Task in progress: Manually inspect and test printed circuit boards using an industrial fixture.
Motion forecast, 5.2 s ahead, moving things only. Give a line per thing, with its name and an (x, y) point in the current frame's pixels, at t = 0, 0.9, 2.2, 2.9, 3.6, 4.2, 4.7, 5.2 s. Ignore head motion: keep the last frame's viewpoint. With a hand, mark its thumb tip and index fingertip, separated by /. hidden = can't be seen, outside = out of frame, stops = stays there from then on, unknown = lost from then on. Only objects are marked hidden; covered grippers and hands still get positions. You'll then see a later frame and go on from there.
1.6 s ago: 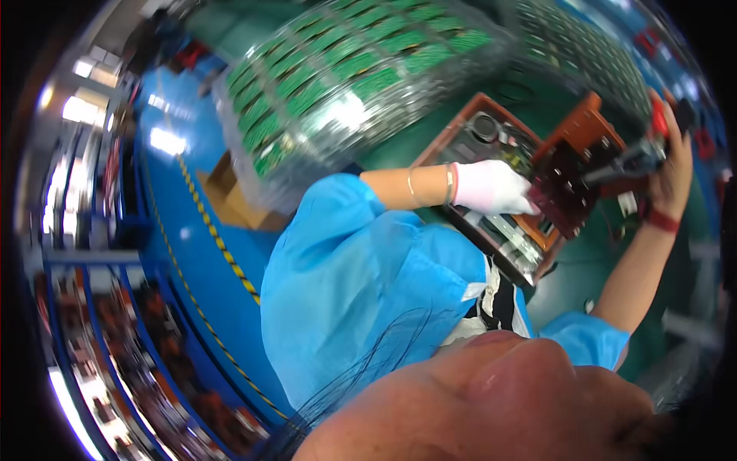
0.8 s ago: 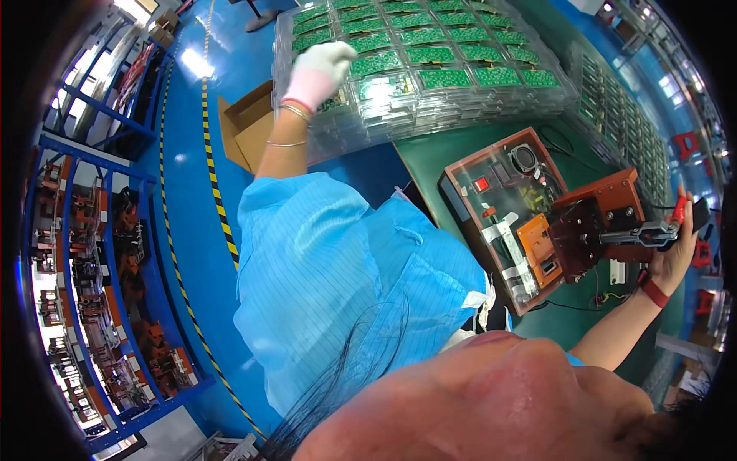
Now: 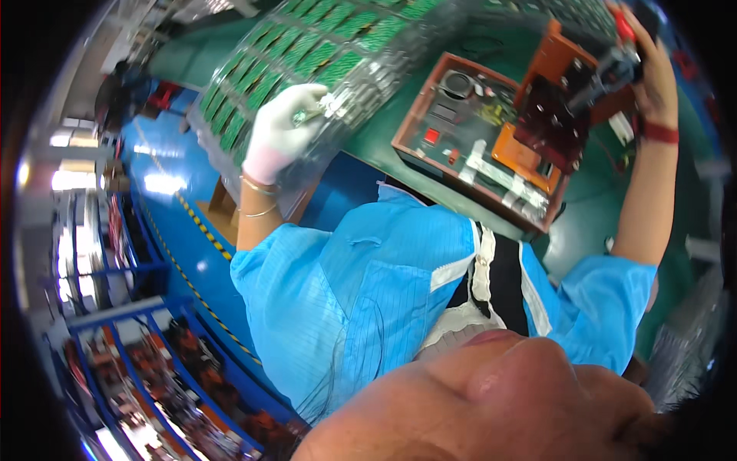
green circuit board: (309, 112) (482, 108) (486, 112) (508, 139) (528, 170) (532, 171) (535, 173) (525, 161)
left hand: (319, 116)/(318, 107) (464, 116)/(479, 101) (472, 128)/(483, 111) (494, 156)/(518, 146) (509, 174)/(529, 158) (491, 193)/(516, 161) (503, 203)/(519, 163) (477, 177)/(485, 149)
right hand: (629, 21)/(615, 10) (621, 8)/(607, 6) (623, 8)/(612, 14) (627, 8)/(617, 11) (627, 9)/(615, 10) (631, 13)/(620, 16) (631, 12)/(620, 12) (623, 3)/(616, 3)

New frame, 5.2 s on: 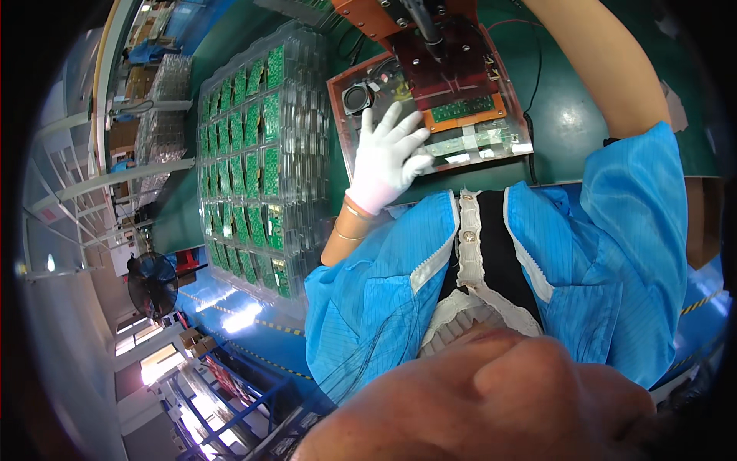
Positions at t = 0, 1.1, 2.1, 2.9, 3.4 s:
black remote control: hidden (541, 118) (570, 104) stops
left hand: (435, 161)/(423, 130) (365, 143)/(353, 117) (359, 152)/(354, 130) stops
right hand: outside (532, 137)/(524, 107) (564, 100)/(554, 87) (566, 103)/(558, 92) (562, 106)/(553, 93)

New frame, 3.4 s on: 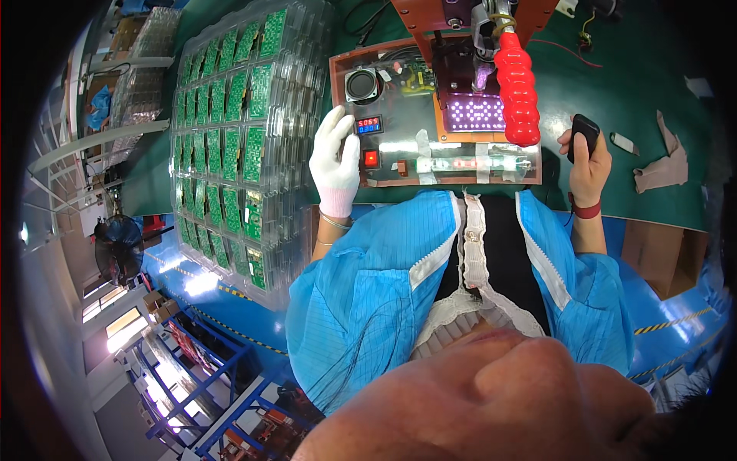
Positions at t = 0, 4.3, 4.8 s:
black remote control: (583, 137) hidden (575, 123)

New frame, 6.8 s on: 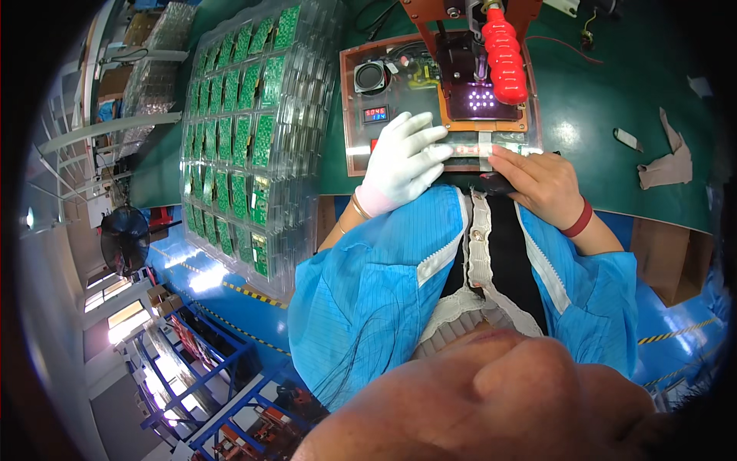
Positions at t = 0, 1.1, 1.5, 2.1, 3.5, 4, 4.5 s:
black remote control: (497, 182) (518, 184) (493, 188) (483, 189) (487, 190) stops
left hand: (439, 166)/(449, 147) (435, 168)/(443, 151) (426, 169)/(432, 155) stops
right hand: (512, 182)/(496, 157) (520, 178)/(516, 159) (517, 180)/(502, 159) (516, 175)/(490, 155) stops

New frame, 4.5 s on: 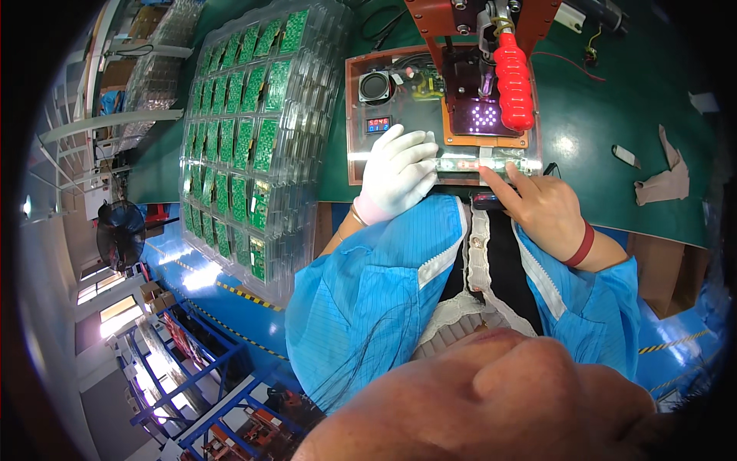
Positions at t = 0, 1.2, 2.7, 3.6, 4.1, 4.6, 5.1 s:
black remote control: (487, 202) (568, 153) (569, 144) (570, 143) (573, 145) (578, 150) (547, 158)
left hand: (432, 174)/(434, 165) (439, 170)/(435, 163) (428, 171)/(427, 158) (426, 170)/(426, 159) (425, 169)/(427, 158) (421, 169)/(425, 159) (366, 159)/(371, 151)
right hand: (518, 190)/(488, 165) (558, 147)/(543, 127) (583, 124)/(559, 117) (579, 134)/(563, 114) (585, 135)/(565, 118) (566, 146)/(565, 125) (528, 172)/(533, 142)

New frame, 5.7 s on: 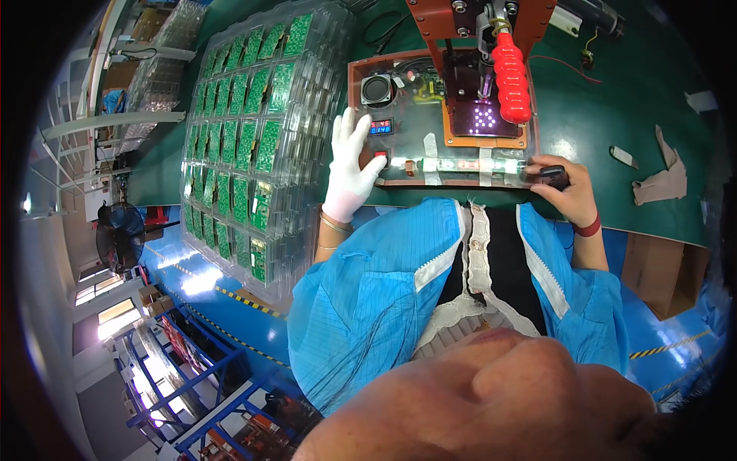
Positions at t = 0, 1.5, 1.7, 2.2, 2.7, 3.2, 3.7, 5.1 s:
red-handled toggle clamp lever: (511, 77) hidden hidden outside outside outside hidden hidden
green circuit board: (485, 119) (489, 130) (491, 125) (324, 192) (236, 240) hidden hidden hidden
green circuit board: hidden hidden hidden hidden hidden hidden (217, 182) (496, 130)
left hand: (375, 158)/(365, 121) (469, 154)/(471, 128) (481, 158)/(482, 136) (453, 159)/(462, 151) (225, 252)/(225, 241) (248, 190)/(239, 180) (230, 199)/(216, 182) (484, 157)/(488, 119)

